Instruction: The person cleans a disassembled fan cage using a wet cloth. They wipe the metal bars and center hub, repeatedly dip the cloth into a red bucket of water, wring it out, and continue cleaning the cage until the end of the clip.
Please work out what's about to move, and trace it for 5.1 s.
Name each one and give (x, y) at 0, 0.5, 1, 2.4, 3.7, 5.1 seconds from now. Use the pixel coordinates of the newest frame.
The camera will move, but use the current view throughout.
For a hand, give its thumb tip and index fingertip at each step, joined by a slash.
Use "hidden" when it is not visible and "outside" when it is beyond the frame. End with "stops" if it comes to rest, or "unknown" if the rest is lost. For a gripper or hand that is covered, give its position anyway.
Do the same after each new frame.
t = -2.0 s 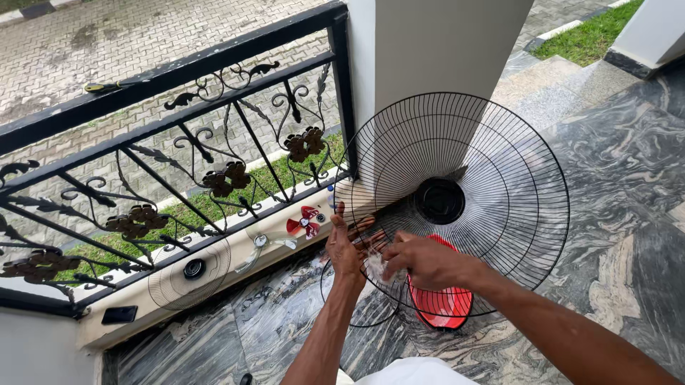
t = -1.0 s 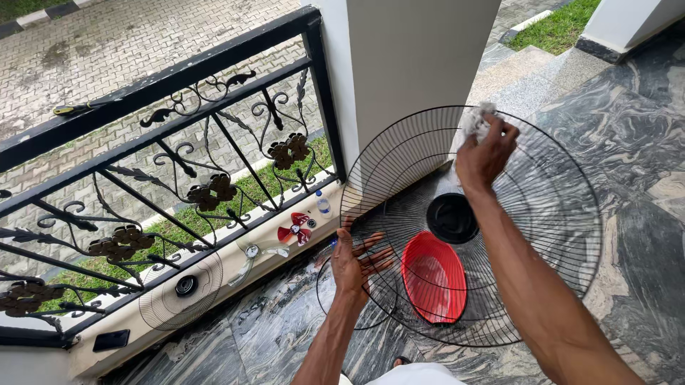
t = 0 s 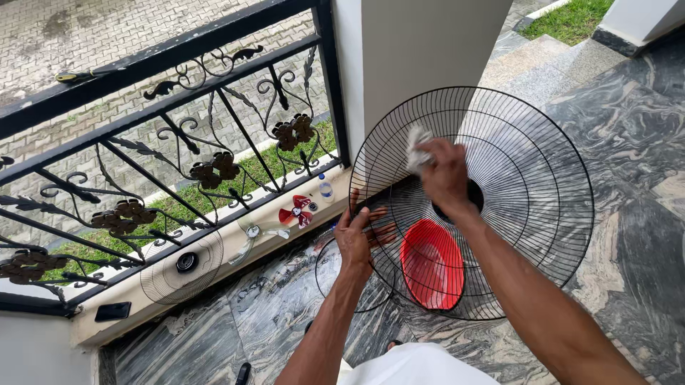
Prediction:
large black wire fan cage: (463, 201) (441, 191) (435, 189) (420, 182) (438, 167) (443, 159)
white cleaning cloth: (418, 150) (460, 119) (389, 198) (461, 167) (392, 257) (398, 207)
left hand: (365, 210)/(357, 192) (337, 212)/(340, 200) (328, 211)/(337, 203) (316, 205)/(325, 194) (322, 187)/(332, 171) (333, 191)/(337, 176)
right hand: (423, 160)/(412, 152) (460, 130)/(470, 101) (398, 201)/(386, 179) (476, 175)/(477, 151) (405, 270)/(393, 261) (400, 227)/(393, 200)

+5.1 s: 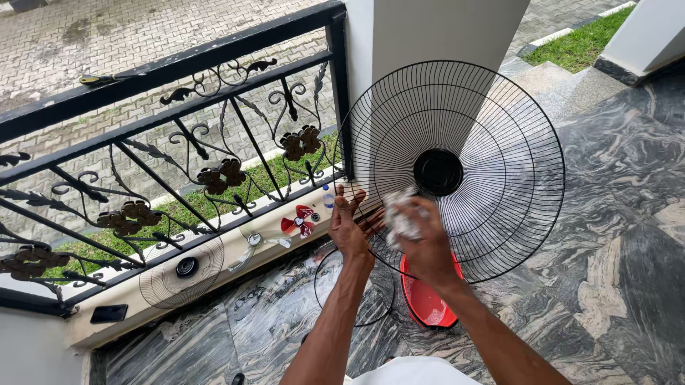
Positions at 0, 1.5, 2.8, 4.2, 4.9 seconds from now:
large black wire fan cage: (444, 172) (426, 229) (455, 224) (458, 231) (439, 217)
white cleaning cloth: (401, 217) (445, 293) (411, 185) (375, 211) (385, 256)
left hand: (338, 201)/(341, 186) (344, 216)/(352, 224) (356, 234)/(359, 218) (357, 236)/(371, 227) (341, 238)/(350, 225)
right hand: (402, 237)/(396, 211) (469, 309)/(442, 297) (421, 205)/(413, 180) (380, 219)/(372, 192) (400, 262)/(381, 245)

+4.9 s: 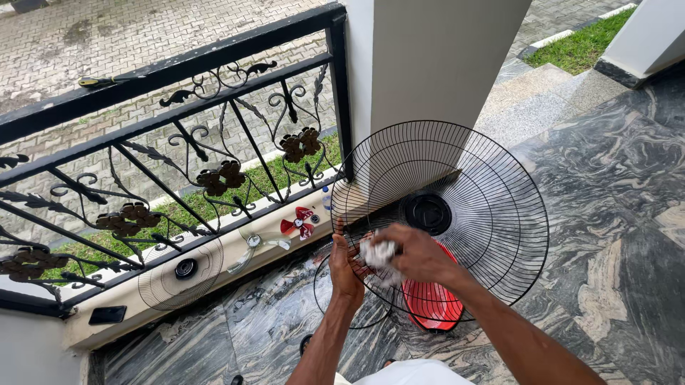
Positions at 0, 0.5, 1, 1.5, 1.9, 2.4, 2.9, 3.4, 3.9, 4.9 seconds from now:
large black wire fan cage: (433, 218) (439, 219) (441, 230) (434, 222) (432, 218) (423, 215) (426, 222) (416, 212) (419, 208) (420, 201)
white cleaning cloth: (379, 258) (377, 223) (394, 237) (387, 227) (385, 248) (440, 197) (453, 186) (457, 203) (463, 207) (442, 195)
left hand: (335, 239)/(345, 226) (338, 237)/(345, 228) (350, 244)/(351, 232) (349, 237)/(348, 223) (344, 237)/(340, 226) (334, 243)/(331, 223) (331, 248)/(330, 228) (325, 240)/(323, 221) (324, 239)/(323, 219) (331, 236)/(326, 215)
right hand: (394, 264)/(375, 246) (377, 246)/(377, 226) (394, 229)/(402, 235) (393, 253)/(382, 230) (386, 258)/(380, 249) (449, 200)/(441, 190) (456, 199)/(451, 186) (464, 210)/(451, 205) (457, 212)/(455, 195) (437, 215)/(434, 194)

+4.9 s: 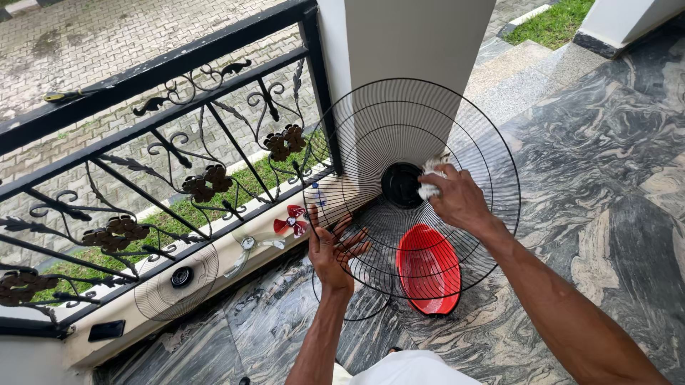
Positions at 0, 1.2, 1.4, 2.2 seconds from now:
large black wire fan cage: (408, 187) (394, 185) (394, 189) (399, 183)
white cleaning cloth: (430, 180) (448, 228) (440, 246) (436, 233)
right hand: (427, 200)/(423, 179) (451, 245)/(439, 209) (441, 249)/(441, 237) (438, 251)/(428, 226)

